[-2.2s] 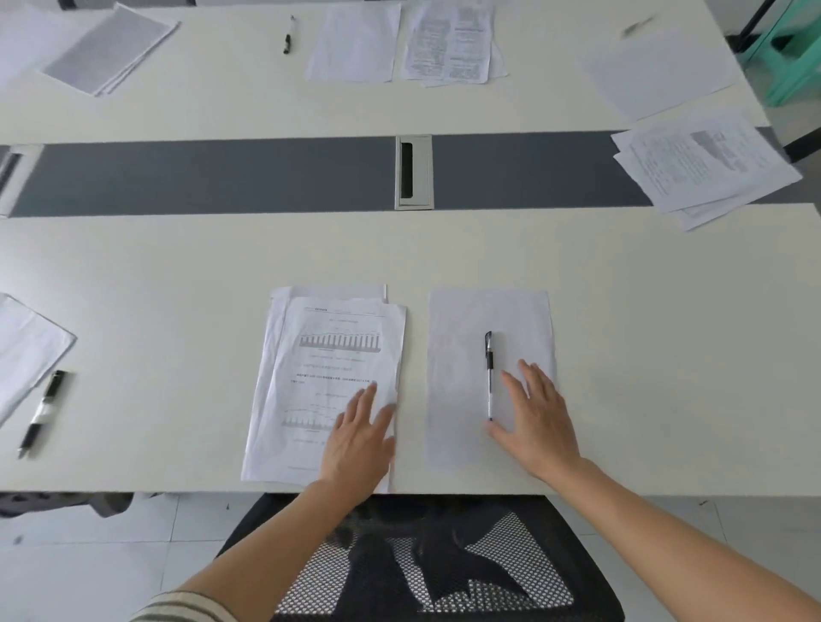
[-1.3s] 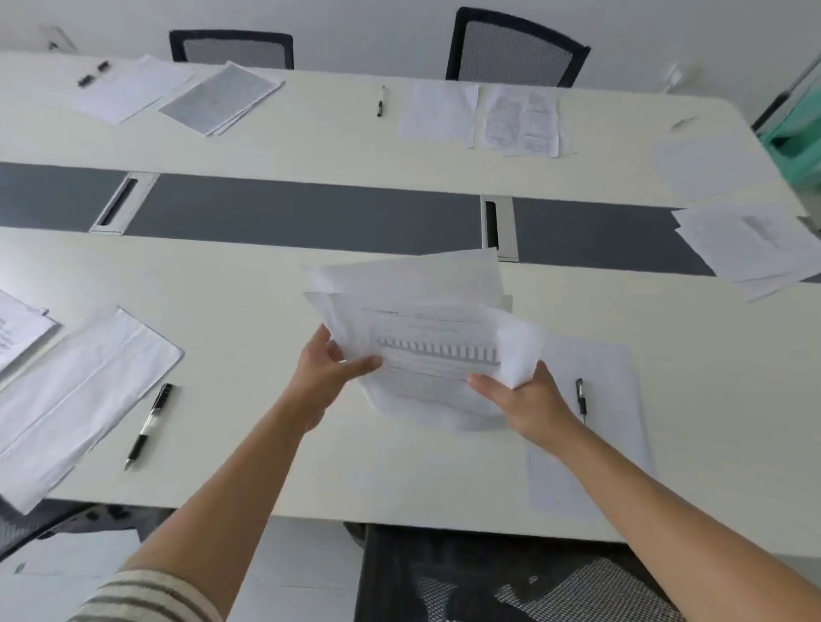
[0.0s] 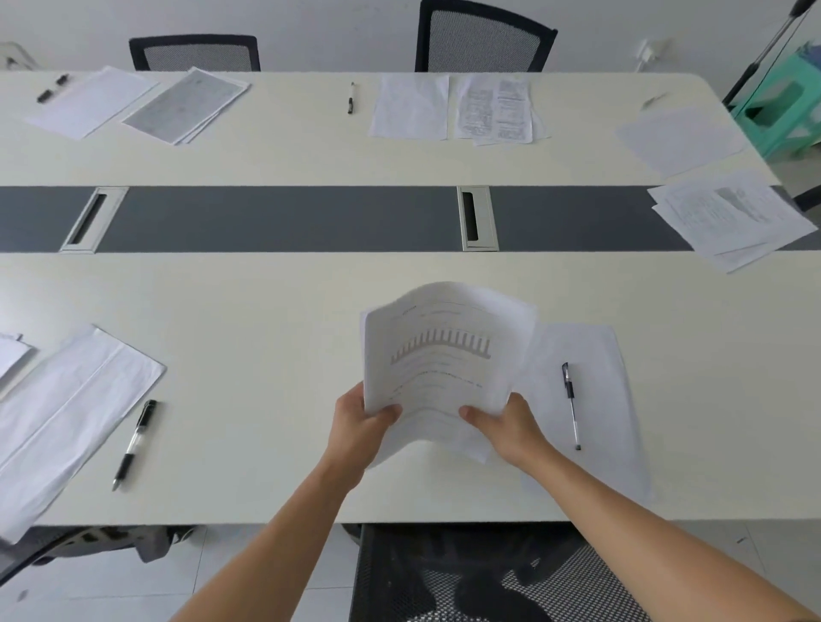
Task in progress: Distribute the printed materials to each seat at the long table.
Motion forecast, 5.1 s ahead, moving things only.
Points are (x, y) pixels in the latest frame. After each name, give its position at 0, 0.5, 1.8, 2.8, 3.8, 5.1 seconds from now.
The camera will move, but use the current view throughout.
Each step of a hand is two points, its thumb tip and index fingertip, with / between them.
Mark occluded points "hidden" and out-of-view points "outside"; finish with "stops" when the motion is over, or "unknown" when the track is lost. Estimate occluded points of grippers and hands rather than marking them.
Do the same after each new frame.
printed paper stack with bar chart: (443, 372) (435, 375) (440, 394) (449, 367) stops
left hand: (396, 410)/(399, 389) (387, 418)/(381, 406) (416, 471)/(418, 427) outside outside outside
right hand: (461, 406)/(463, 396) (469, 411)/(475, 412) (540, 453)/(552, 404) outside outside (13, 479)/(36, 470)

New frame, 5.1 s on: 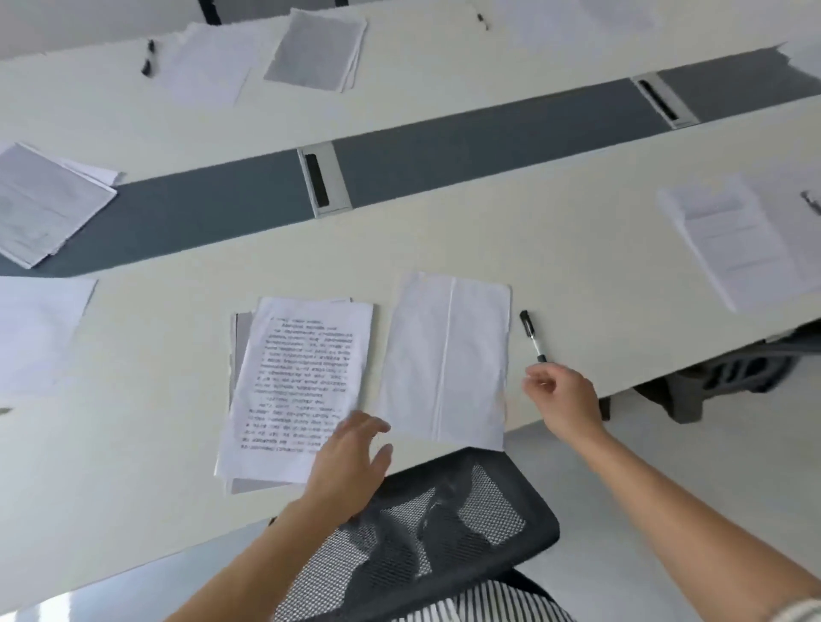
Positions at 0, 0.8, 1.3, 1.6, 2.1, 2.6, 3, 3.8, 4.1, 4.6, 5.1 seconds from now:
printed paper stack with dense text: (298, 390) (298, 390) (298, 390) (298, 390) (311, 416) (217, 357) (273, 370) (306, 382) (309, 380) stops
creased blank sheet: (445, 360) (448, 350) (446, 348) (443, 344) (443, 344) (443, 344) (443, 344) (443, 344) (439, 348) stops
black and clear click pen: (534, 340) (437, 348) stops
left hand: (389, 439)/(389, 419) (433, 455)/(438, 416) (408, 454)/(414, 420) (342, 426)/(330, 398) (286, 498)/(270, 453) (142, 386)/(143, 358) (207, 409)/(201, 387) (284, 456)/(275, 420) (303, 462)/(292, 421) (305, 463)/(294, 422) (284, 468)/(289, 457)
right hand: (526, 382)/(524, 375) (438, 369)/(448, 362) (460, 401)/(471, 354) (445, 381)/(451, 343) (327, 396)/(327, 389) (252, 376)/(238, 348) (298, 385)/(291, 358) (384, 366)/(395, 344) (421, 409)/(425, 358) (416, 409)/(418, 358) (424, 415)/(422, 404)

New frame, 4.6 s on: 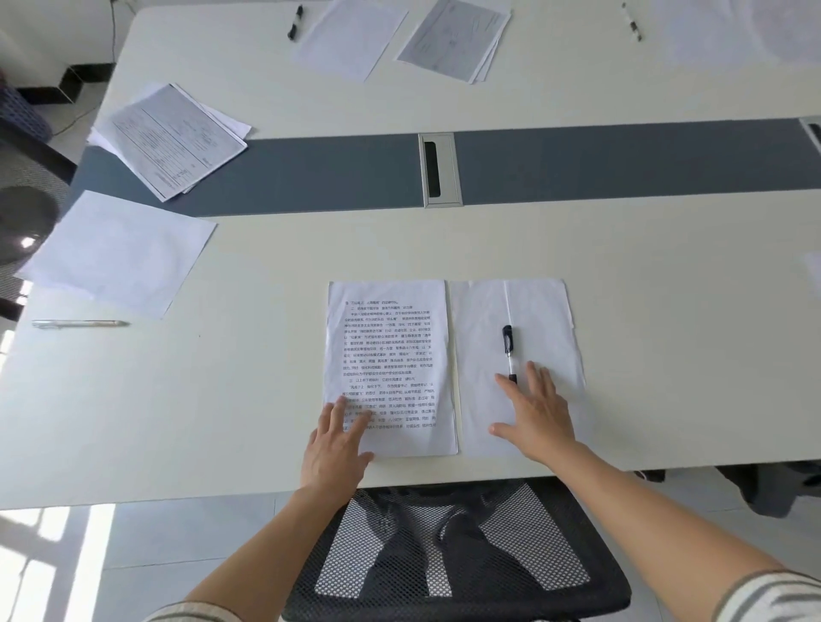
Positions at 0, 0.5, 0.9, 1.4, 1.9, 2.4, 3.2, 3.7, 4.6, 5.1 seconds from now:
left hand: (373, 447)/(369, 403) (366, 451)/(372, 441) outside outside outside outside outside outside outside outside
right hand: (490, 422)/(501, 371) (512, 436)/(509, 424) (460, 600)/(449, 614) outside outside outside outside outside outside (64, 231)/(95, 242)

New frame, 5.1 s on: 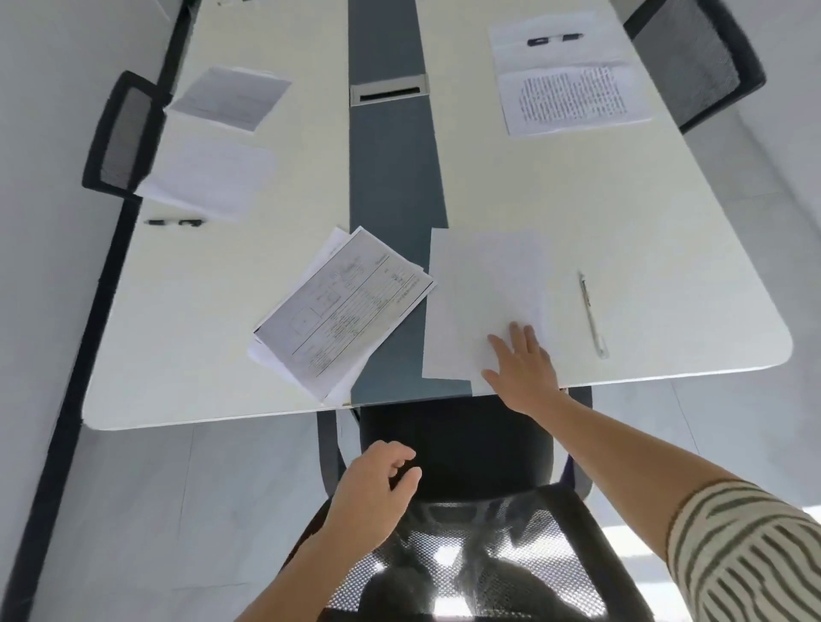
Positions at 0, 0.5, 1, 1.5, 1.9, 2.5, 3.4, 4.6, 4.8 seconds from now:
printed paper stack with table forms: (343, 313) (343, 313) (343, 313) (343, 313) (341, 326) (289, 279) (364, 328) (366, 314) (365, 314)
slim white pen: (591, 314) (591, 320) (488, 304) (478, 291) (474, 300) stops
left hand: (420, 463)/(417, 448) (453, 402)/(452, 368) (445, 402)/(451, 366) (376, 345)/(371, 312) (312, 398)/(302, 363) (227, 305)/(210, 273) (286, 381)/(283, 361) (351, 381)/(347, 345) (350, 381)/(347, 344)
right hand: (486, 368)/(494, 335) (590, 336)/(599, 326) (488, 307)/(494, 302) (449, 304)/(459, 299) (359, 317)/(365, 323) (299, 287)/(284, 255) (380, 306)/(380, 309) (456, 355)/(467, 318) (455, 355)/(466, 318)

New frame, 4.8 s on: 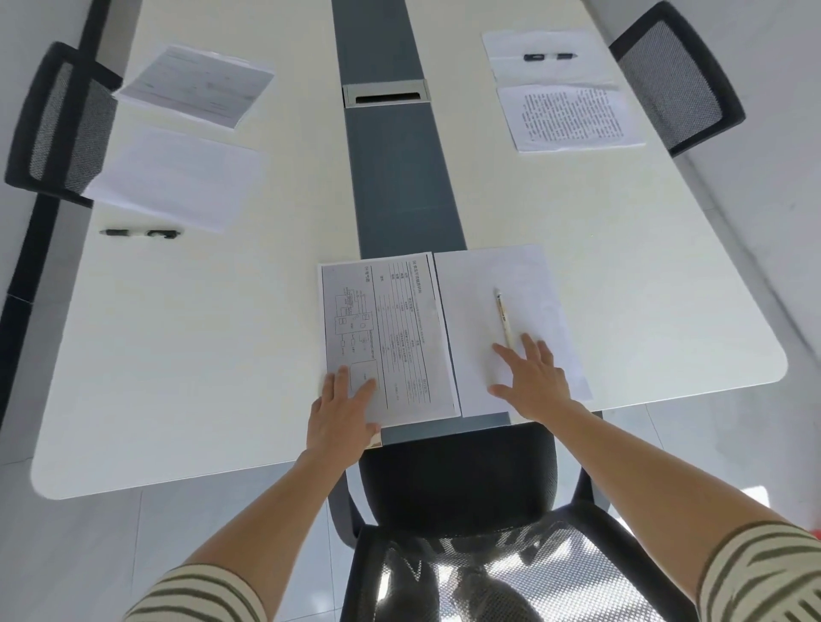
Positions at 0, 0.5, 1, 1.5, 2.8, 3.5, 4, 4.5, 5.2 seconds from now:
left hand: (379, 418)/(371, 376) (378, 441)/(378, 431) outside outside outside outside outside outside (104, 20)/(127, 27)
right hand: (490, 384)/(496, 343) (511, 432)/(507, 422) outside outside outside outside outside outside (110, 56)/(132, 73)

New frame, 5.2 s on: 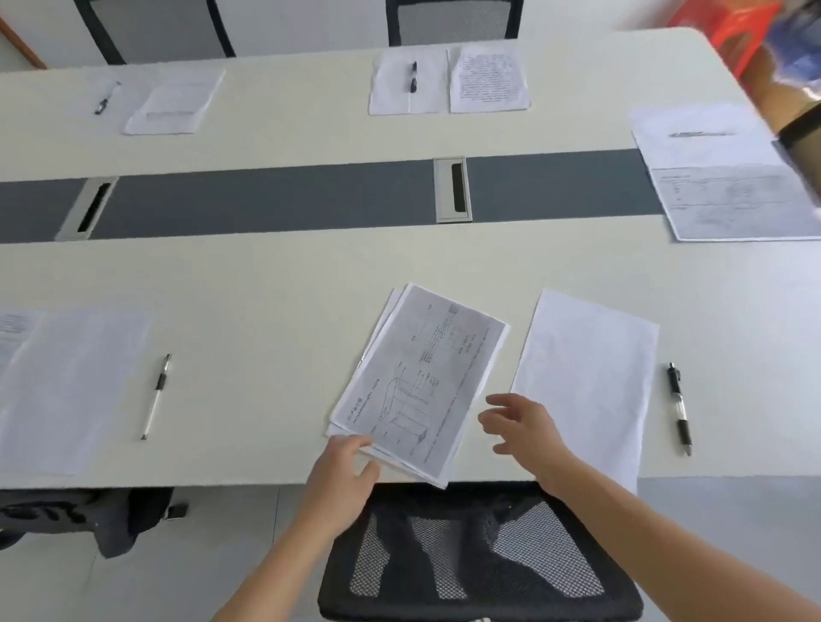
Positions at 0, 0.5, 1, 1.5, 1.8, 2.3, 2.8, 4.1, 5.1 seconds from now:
printed paper stack with gray technical drawing: (419, 381) (418, 378) (397, 329) (412, 342) (416, 371) (415, 388) (415, 377) stops
smooth blank sheet: (586, 381) (586, 381) (586, 381) (586, 381) (586, 381) (586, 381) (547, 376) (542, 379) (549, 380)
black and clear click pen: (680, 408) (680, 408) (680, 408) (680, 408) (680, 408) (680, 408) (680, 408) (547, 369) (543, 384)
left hand: (373, 455)/(371, 431) (364, 471)/(372, 433) (336, 386)/(317, 350) (355, 358)/(358, 339) (331, 372)/(331, 355) (385, 449)/(387, 414) (390, 442)/(395, 401) (394, 447)/(396, 401) (372, 443)/(375, 409)
right hand: (481, 417)/(485, 402) (455, 374)/(461, 382) (428, 337)/(420, 327) (437, 356)/(435, 339) (444, 354)/(442, 355) (522, 384)/(542, 357) (518, 432)/(522, 384) (551, 392)/(555, 384) (521, 430)/(554, 396)

